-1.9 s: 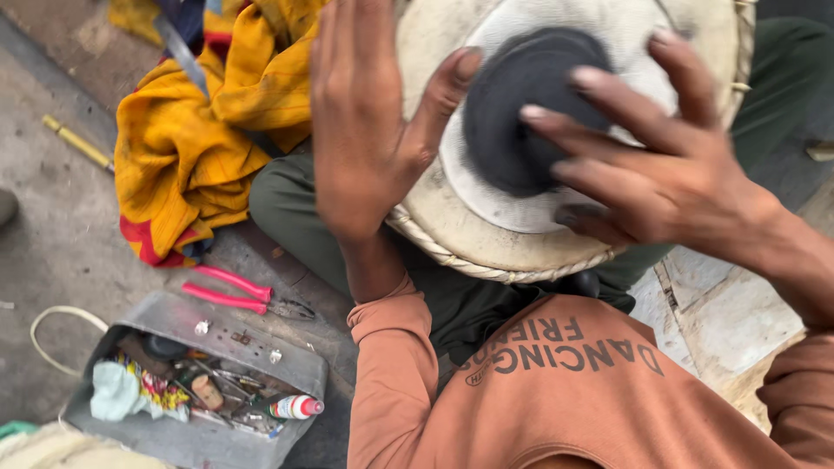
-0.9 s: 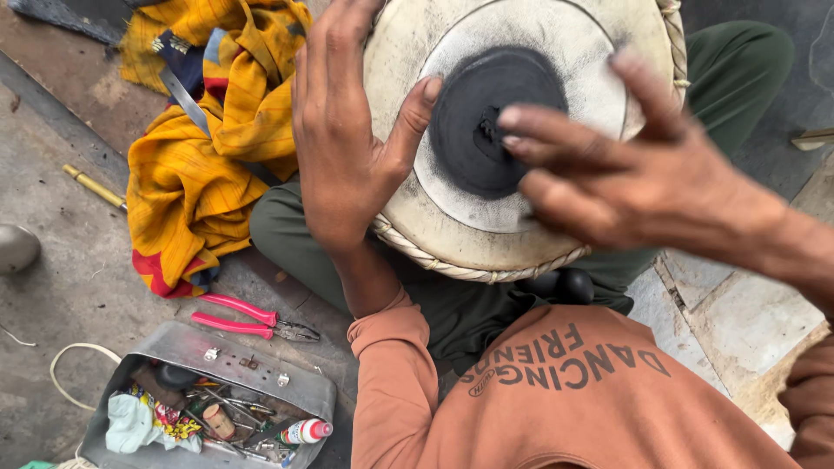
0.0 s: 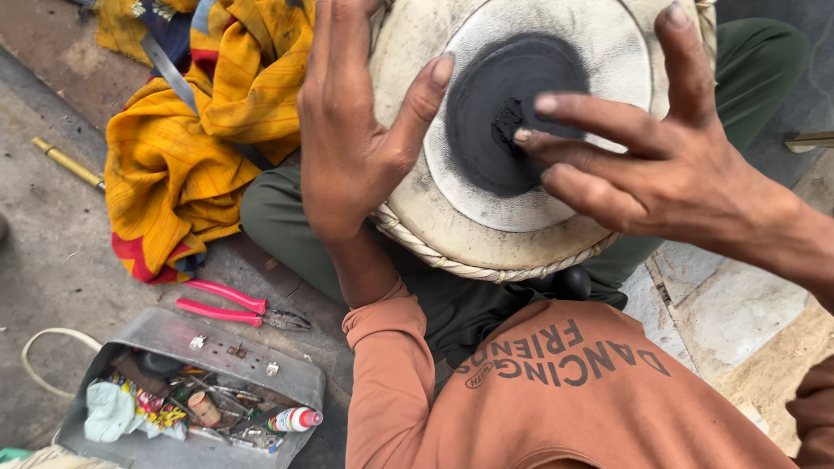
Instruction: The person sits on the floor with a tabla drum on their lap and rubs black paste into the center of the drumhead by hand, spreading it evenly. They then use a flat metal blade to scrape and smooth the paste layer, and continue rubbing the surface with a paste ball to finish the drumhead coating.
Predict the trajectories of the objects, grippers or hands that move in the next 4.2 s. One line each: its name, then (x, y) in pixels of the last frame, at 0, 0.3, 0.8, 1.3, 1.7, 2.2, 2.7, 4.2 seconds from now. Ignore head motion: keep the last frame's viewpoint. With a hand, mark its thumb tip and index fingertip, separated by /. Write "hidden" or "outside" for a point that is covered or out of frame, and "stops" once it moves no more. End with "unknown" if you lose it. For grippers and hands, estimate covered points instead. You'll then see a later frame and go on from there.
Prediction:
tabla drum with cream head and black center: (534, 107) (519, 110) (525, 95) (533, 93) (560, 107) (551, 119) (538, 123) (540, 97)
left hand: (443, 59)/(390, 7) (426, 62)/outside (408, 45)/outside (411, 46)/outside (425, 56)/(361, 7) (421, 62)/(353, 26) (405, 72)/(348, 33) (404, 52)/(365, 21)
right hand: (569, 163)/(545, 163) (572, 158)/(527, 128) (554, 166)/(518, 131) (573, 139)/(533, 110) (587, 144)/(539, 127) (577, 154)/(533, 131) (568, 166)/(529, 147) (554, 141)/(521, 120)

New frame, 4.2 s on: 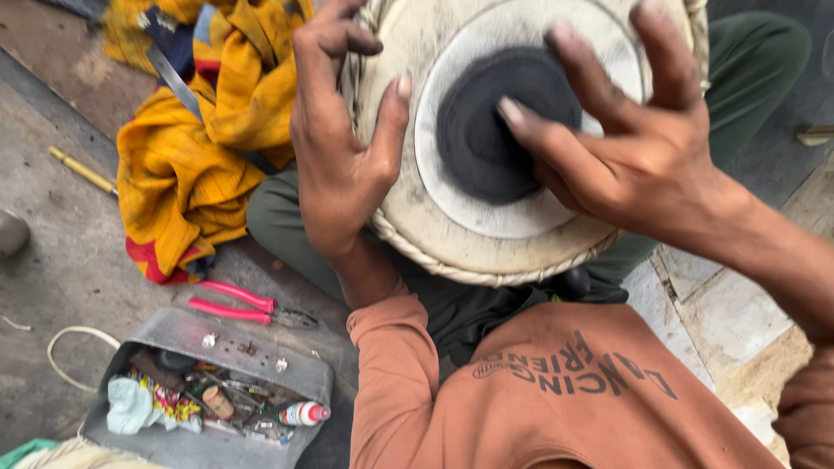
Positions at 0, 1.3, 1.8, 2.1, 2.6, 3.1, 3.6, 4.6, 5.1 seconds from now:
tabla drum with cream head and black center: (524, 113) (543, 90) outside outside (602, 6) (590, 21) (590, 27) (590, 29) (595, 36)
left hand: (401, 75)/(365, 52) (329, 77)/(293, 64) (495, 32)/outside (499, 23)/outside (498, 38)/outside (491, 53)/(467, 18) (489, 60)/(470, 35) (490, 58)/(471, 43) (433, 92)/(404, 70)
right hand: (544, 148)/(512, 130) (633, 104)/(678, 18) (602, 120)/(586, 83) (624, 94)/(596, 66) (617, 89)/(589, 56) (611, 99)/(577, 70) (617, 106)/(580, 80) (613, 128)/(592, 108) (692, 92)/(753, 2)

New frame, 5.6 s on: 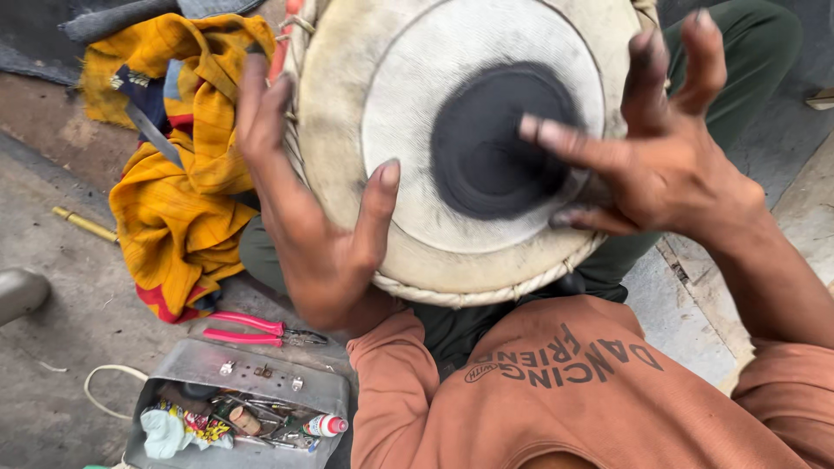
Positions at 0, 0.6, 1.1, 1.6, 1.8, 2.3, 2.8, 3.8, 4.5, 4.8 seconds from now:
tabla drum with cream head and black center: (476, 124) (419, 121) (425, 124) (423, 127) (420, 123) (430, 132) (420, 133) (438, 143) (405, 132) (394, 140)
left hand: (379, 169)/(263, 110) (358, 145)/(279, 119) (355, 146)/(291, 131) (352, 150)/(295, 137) (350, 144)/(294, 137) (354, 154)/(306, 151) (346, 156)/(300, 149) (234, 146)/(181, 138) (336, 144)/(253, 99) (328, 146)/(252, 103)
right hand: (550, 207)/(533, 127) (509, 160)/(482, 139) (511, 175)/(477, 154) (508, 186)/(481, 177) (514, 160)/(479, 135) (507, 174)/(471, 158) (494, 196)/(469, 179) (577, 30)/(580, 1) (485, 178)/(455, 146) (481, 192)/(452, 169)

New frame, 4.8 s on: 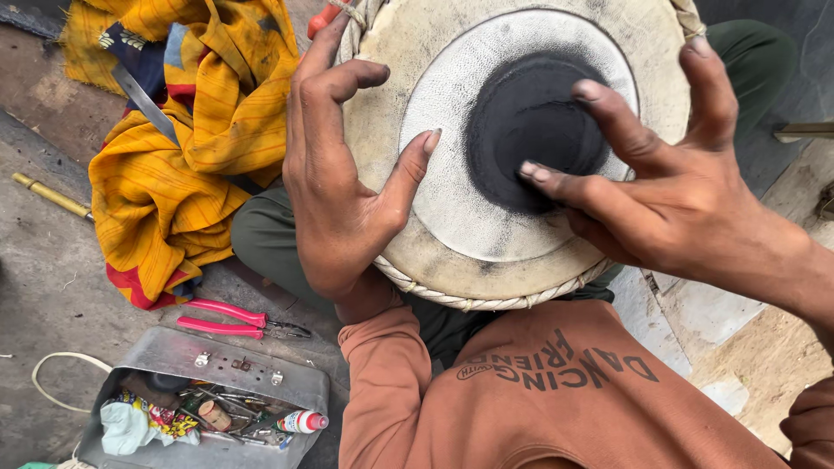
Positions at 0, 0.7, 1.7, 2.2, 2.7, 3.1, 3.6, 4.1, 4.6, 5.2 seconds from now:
tabla drum with cream head and black center: (519, 133) (513, 163) (522, 154) (516, 147) (521, 144) (505, 142) (514, 163) (512, 160) (524, 161) (530, 130)
left hand: (432, 133)/(373, 76) (419, 156)/(373, 126) (425, 147)/(375, 129) (423, 143)/(373, 124) (426, 139)/(379, 116) (413, 144)/(369, 124) (414, 157)/(373, 148) (413, 158)/(373, 150) (420, 162)/(385, 158) (383, 102)/(286, 48)
right hand: (570, 195)/(546, 169) (563, 200)/(528, 181) (603, 168)/(593, 131) (584, 195)/(562, 172) (583, 188)/(570, 167) (573, 169)/(544, 144) (571, 184)/(534, 156) (553, 183)/(530, 158) (590, 188)/(551, 157) (626, 137)/(617, 94)

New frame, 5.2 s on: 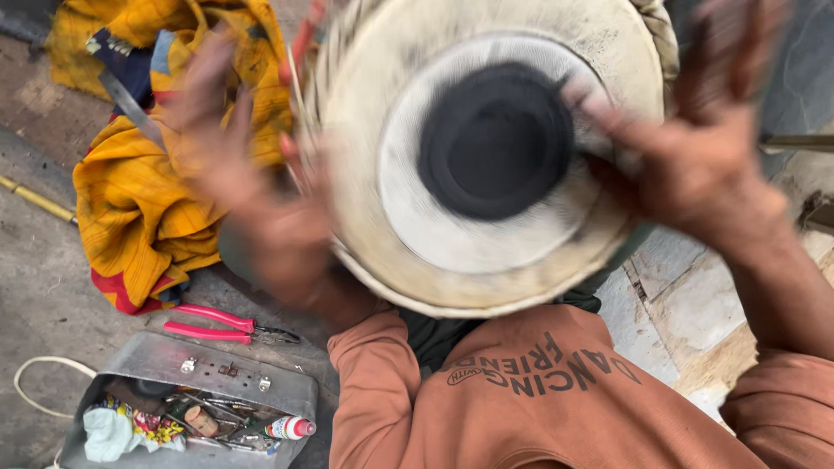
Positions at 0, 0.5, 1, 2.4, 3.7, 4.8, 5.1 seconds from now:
tabla drum with cream head and black center: (490, 146) (465, 139) (464, 148) (446, 146) (447, 154) (457, 163) (456, 165)
left hand: (337, 118)/(236, 63) (370, 140)/(272, 50) (370, 148)/(271, 60) (362, 143)/(293, 76) (358, 144)/(308, 121) (361, 156)/(319, 134) (362, 158)/(323, 140)
right hand: (591, 152)/(578, 111) (545, 153)/(519, 112) (523, 192)/(500, 165) (494, 194)/(468, 179) (488, 193)/(467, 179) (500, 169)/(480, 146) (488, 204)/(463, 197)

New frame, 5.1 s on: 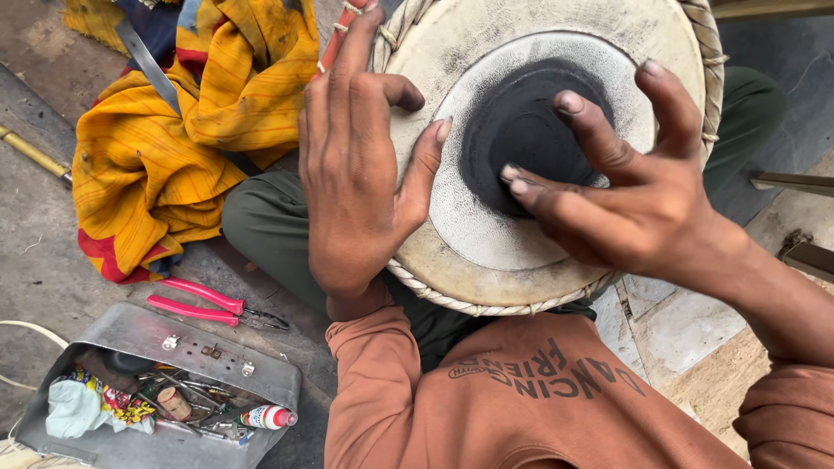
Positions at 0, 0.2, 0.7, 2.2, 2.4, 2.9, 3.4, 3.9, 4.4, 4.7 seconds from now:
tabla drum with cream head and black center: (542, 141) (544, 139) (541, 149) (560, 156) (575, 137) (557, 147) (558, 166) (556, 181) (566, 188) (561, 193)
left hand: (436, 124)/(405, 97) (437, 123)/(407, 99) (437, 130)/(405, 111) (407, 111)/(322, 76) (474, 121)/(407, 19) (458, 130)/(390, 69) (460, 137)/(399, 108) (462, 154)/(410, 133) (466, 161)/(415, 140) (467, 166)/(418, 149)
right hand: (555, 190)/(531, 179) (558, 172)/(534, 146) (548, 195)/(525, 179) (596, 171)/(585, 147) (575, 208)/(542, 185) (578, 189)/(564, 143) (555, 214)/(530, 188) (553, 238)/(531, 217) (584, 211)/(566, 185) (554, 239)/(536, 225)

